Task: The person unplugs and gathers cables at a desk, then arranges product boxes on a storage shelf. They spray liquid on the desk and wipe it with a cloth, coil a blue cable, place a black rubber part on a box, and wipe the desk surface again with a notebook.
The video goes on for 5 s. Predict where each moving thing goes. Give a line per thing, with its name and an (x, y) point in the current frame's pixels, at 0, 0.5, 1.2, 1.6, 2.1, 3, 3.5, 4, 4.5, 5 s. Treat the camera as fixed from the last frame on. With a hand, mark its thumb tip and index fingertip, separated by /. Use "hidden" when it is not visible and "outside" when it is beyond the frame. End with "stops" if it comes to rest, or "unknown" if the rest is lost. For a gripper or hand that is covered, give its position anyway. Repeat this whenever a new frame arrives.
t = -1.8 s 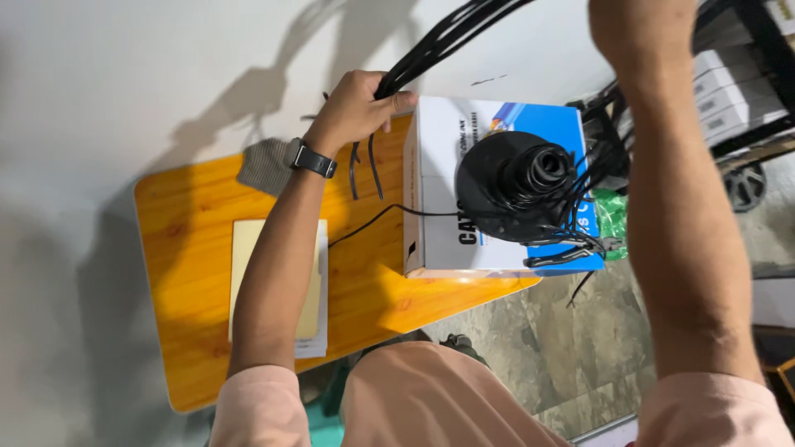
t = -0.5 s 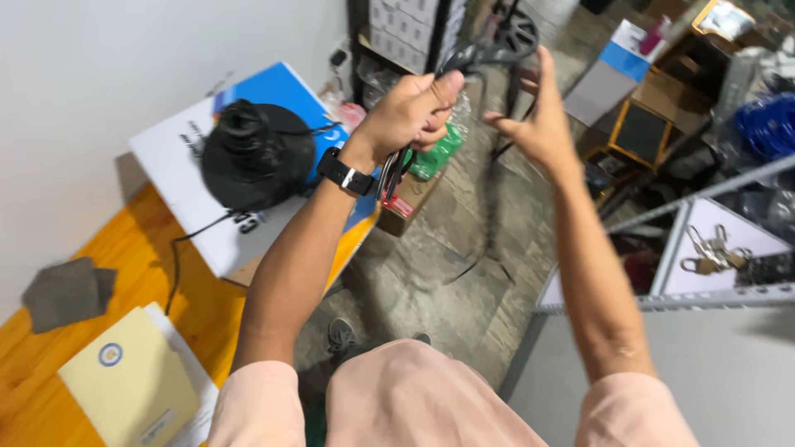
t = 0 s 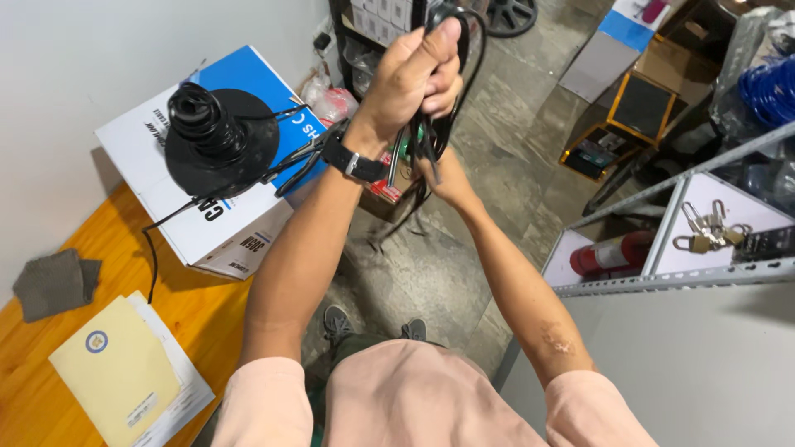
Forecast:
black cable bundle: (441, 87) (400, 128) (388, 133) (418, 85) (385, 105) (303, 207) (158, 200) (149, 256) (141, 278) (124, 283)
white and blue cable box: (221, 161) (221, 161) (221, 161) (221, 161) (221, 161) (221, 161) (221, 161) (221, 161) (221, 161) (202, 153)
left hand: (448, 30)/(442, 74) (426, 127)/(407, 131) (366, 151)/(360, 157) (387, 83)/(380, 84) (426, 128)/(403, 117) (309, 212)/(305, 205) (141, 212)/(125, 201) (136, 259)/(137, 258) (124, 245)/(35, 252) (239, 190)/(181, 143)
right hand: (417, 156)/(417, 154) (407, 185)/(409, 172) (428, 128)/(439, 113) (445, 138)/(444, 127) (404, 190)/(396, 171) (312, 199)/(298, 173) (164, 196)/(149, 137) (151, 258)/(149, 233) (123, 233)/(115, 221) (345, 158)/(378, 143)

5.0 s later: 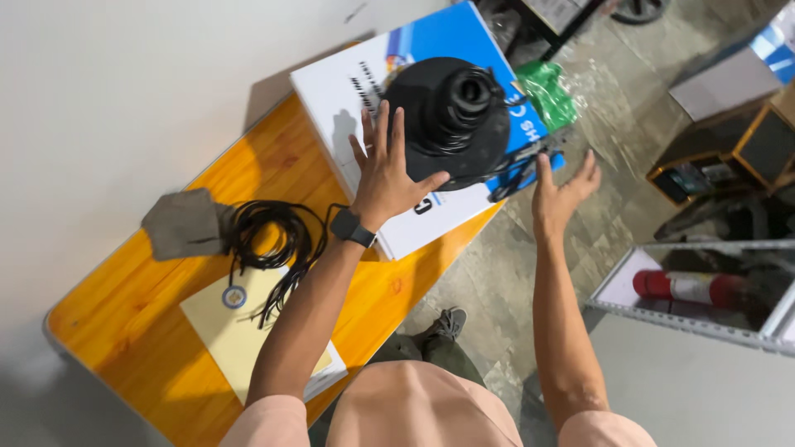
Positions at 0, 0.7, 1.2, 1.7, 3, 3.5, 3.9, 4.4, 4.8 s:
white and blue cable box: (422, 128) (340, 102) (346, 98) (358, 102) hidden hidden hidden hidden hidden
left hand: (442, 175)/(396, 108) (383, 137)/(319, 107) (378, 137)/(317, 103) (446, 169)/(446, 142) outside outside outside outside outside
right hand: (538, 157)/(581, 149) (451, 110)/(484, 90) (425, 137)/(449, 112) (472, 202)/(480, 183) outside outside outside outside outside

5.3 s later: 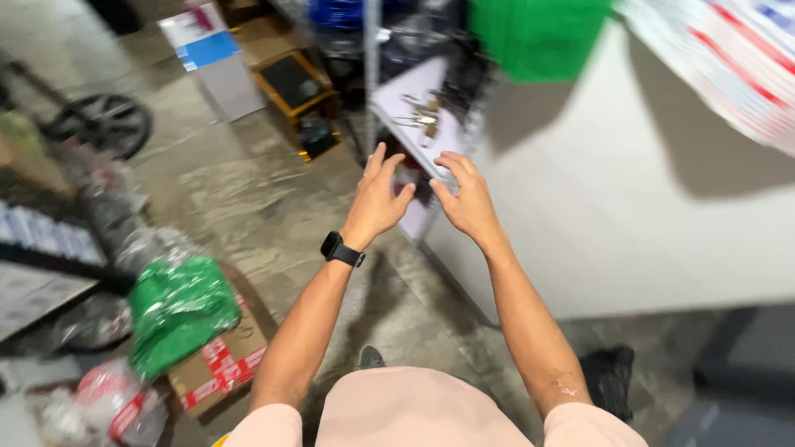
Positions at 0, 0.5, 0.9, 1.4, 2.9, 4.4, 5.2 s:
left hand: (412, 188)/(401, 154) (335, 146)/(327, 124) (315, 74)/(306, 53) outside outside outside outside
right hand: (435, 183)/(438, 161) (337, 130)/(338, 105) (317, 60)/(317, 38) outside outside outside outside

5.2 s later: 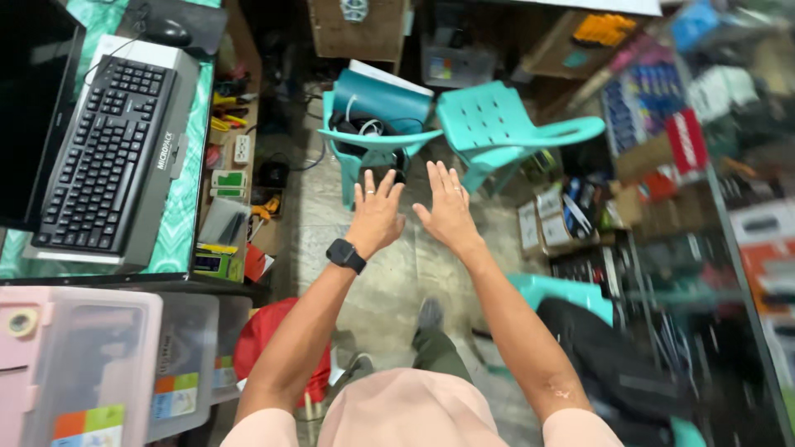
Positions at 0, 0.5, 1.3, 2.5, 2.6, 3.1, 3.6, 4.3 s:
teal plastic chair: (376, 143) (365, 152) (342, 224) (357, 269) stops
teal spiral-bound folder: (383, 102) (383, 102) (383, 102) (370, 226) (370, 224) (389, 160) (403, 93) (417, 26)
left hand: (406, 218)/(403, 179) (421, 150)/(422, 118) (379, 248)/(380, 250) (420, 223)/(380, 220) (427, 224)/(383, 220) (387, 177)/(376, 161) (429, 56)/(405, 35) (459, 31)/(453, 22)
right hand: (413, 207)/(430, 160) (421, 156)/(419, 122) (417, 209)/(411, 190) (400, 215)/(399, 208) (400, 211)/(396, 212) (406, 148)/(399, 125) (442, 59)/(433, 53) (448, 4)/(436, 6)

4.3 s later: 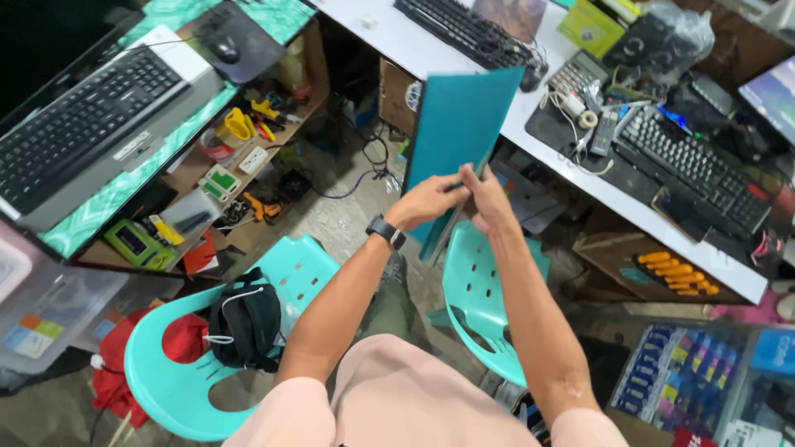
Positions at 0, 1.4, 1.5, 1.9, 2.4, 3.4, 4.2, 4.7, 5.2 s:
teal spiral-bound folder: (457, 149) (438, 29) (443, 29) outside outside outside outside stops
clear spray bottle with green nozzle: hidden outside outside outside outside outside outside outside (591, 21)
left hand: (464, 190)/(471, 175) outside outside outside outside outside outside outside (516, 12)/(523, 6)
right hand: (460, 161)/(460, 151) (504, 45)/(507, 39) (495, 34)/(496, 30) outside outside outside outside outside (577, 1)/(598, 5)

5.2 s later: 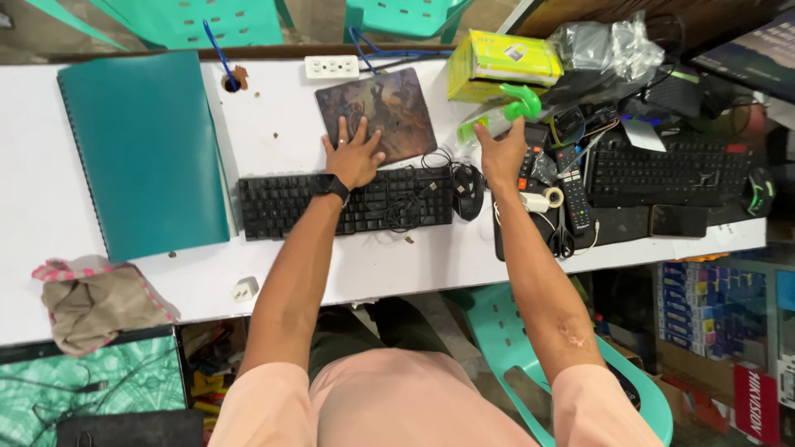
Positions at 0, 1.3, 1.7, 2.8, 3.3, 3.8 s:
teal spiral-bound folder: (147, 154) (147, 154) (150, 150) (20, 167) (45, 185) (41, 187)
brown patterned mouse pad: (376, 117) (381, 123) (377, 126) (340, 133) stops
black keyboard: (345, 202) (346, 227) (328, 228) stops
beige cloth with pink trim: (99, 304) (99, 304) (99, 304) (99, 304) (99, 304) (113, 296)
left hand: (394, 150)/(389, 119) (363, 255)/(371, 182) (245, 165)/(216, 143) outside (98, 210)/(120, 210) (102, 268)/(89, 262)
right hand: (470, 114)/(496, 99) (379, 168)/(384, 132) (345, 152)/(362, 117) (100, 146)/(67, 110) (142, 204)/(103, 174) (113, 305)/(101, 267)

